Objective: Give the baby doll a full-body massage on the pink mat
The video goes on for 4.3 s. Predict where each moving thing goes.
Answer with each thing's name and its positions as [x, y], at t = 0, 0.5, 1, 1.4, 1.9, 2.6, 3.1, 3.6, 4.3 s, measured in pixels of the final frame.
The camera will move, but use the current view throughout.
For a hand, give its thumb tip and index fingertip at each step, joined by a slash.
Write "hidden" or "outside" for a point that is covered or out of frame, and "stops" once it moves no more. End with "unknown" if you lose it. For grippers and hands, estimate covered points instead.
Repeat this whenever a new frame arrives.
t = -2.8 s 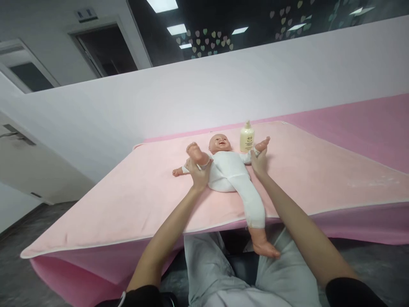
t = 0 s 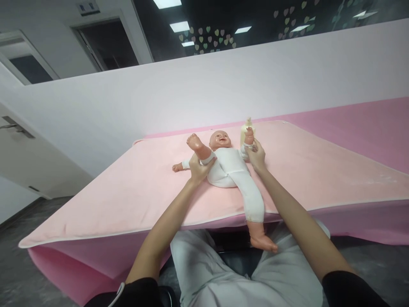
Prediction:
left hand: [214, 158]/[207, 155] [238, 195]/[236, 187] [239, 208]/[242, 203] [233, 185]/[238, 185] [222, 159]/[217, 150] [221, 159]/[217, 153] [208, 157]/[209, 155] [219, 196]/[222, 186] [213, 161]/[216, 154]
right hand: [246, 148]/[252, 138] [261, 150]/[260, 147] [262, 150]/[261, 148] [262, 150]/[262, 148] [246, 150]/[249, 140] [238, 157]/[233, 151] [249, 148]/[250, 145] [250, 148]/[251, 147] [252, 149]/[253, 149]

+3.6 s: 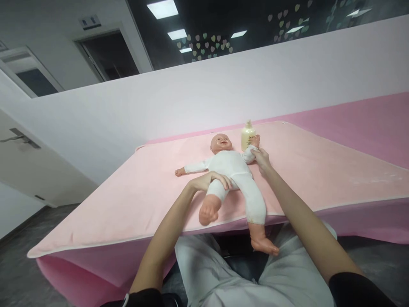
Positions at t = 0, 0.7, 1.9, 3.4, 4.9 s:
left hand: [222, 200]/[225, 190] [215, 165]/[218, 158] [220, 172]/[212, 170] [213, 197]/[229, 173] [195, 159]/[186, 158]
right hand: [251, 150]/[252, 149] [253, 151]/[254, 151] [239, 157]/[237, 149] [251, 156]/[253, 164] [262, 233]/[262, 218]

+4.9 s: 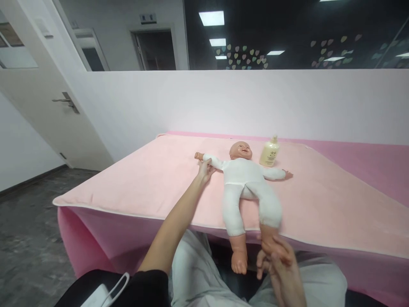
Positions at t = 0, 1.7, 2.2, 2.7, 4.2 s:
left hand: [214, 158]/[204, 155] [218, 164]/[210, 153] [222, 167]/[222, 154] [221, 166]/[215, 151] [227, 171]/[235, 160]
right hand: [274, 250]/[273, 235] [273, 187]/[268, 195] [255, 212]/[253, 207] unknown

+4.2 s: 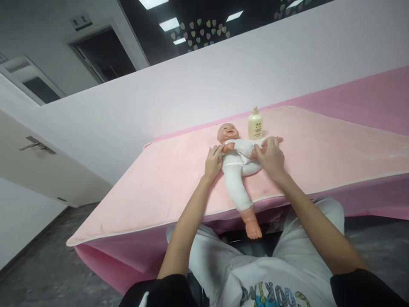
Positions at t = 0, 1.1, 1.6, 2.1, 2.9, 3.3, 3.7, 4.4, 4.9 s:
right hand: [257, 146]/[263, 146] [245, 146]/[250, 145] [248, 150]/[253, 150] [249, 154]/[254, 155] [294, 171]/[299, 172] [249, 146]/[253, 146] [297, 178]/[301, 182] [273, 179]/[280, 183] [251, 151]/[256, 153]

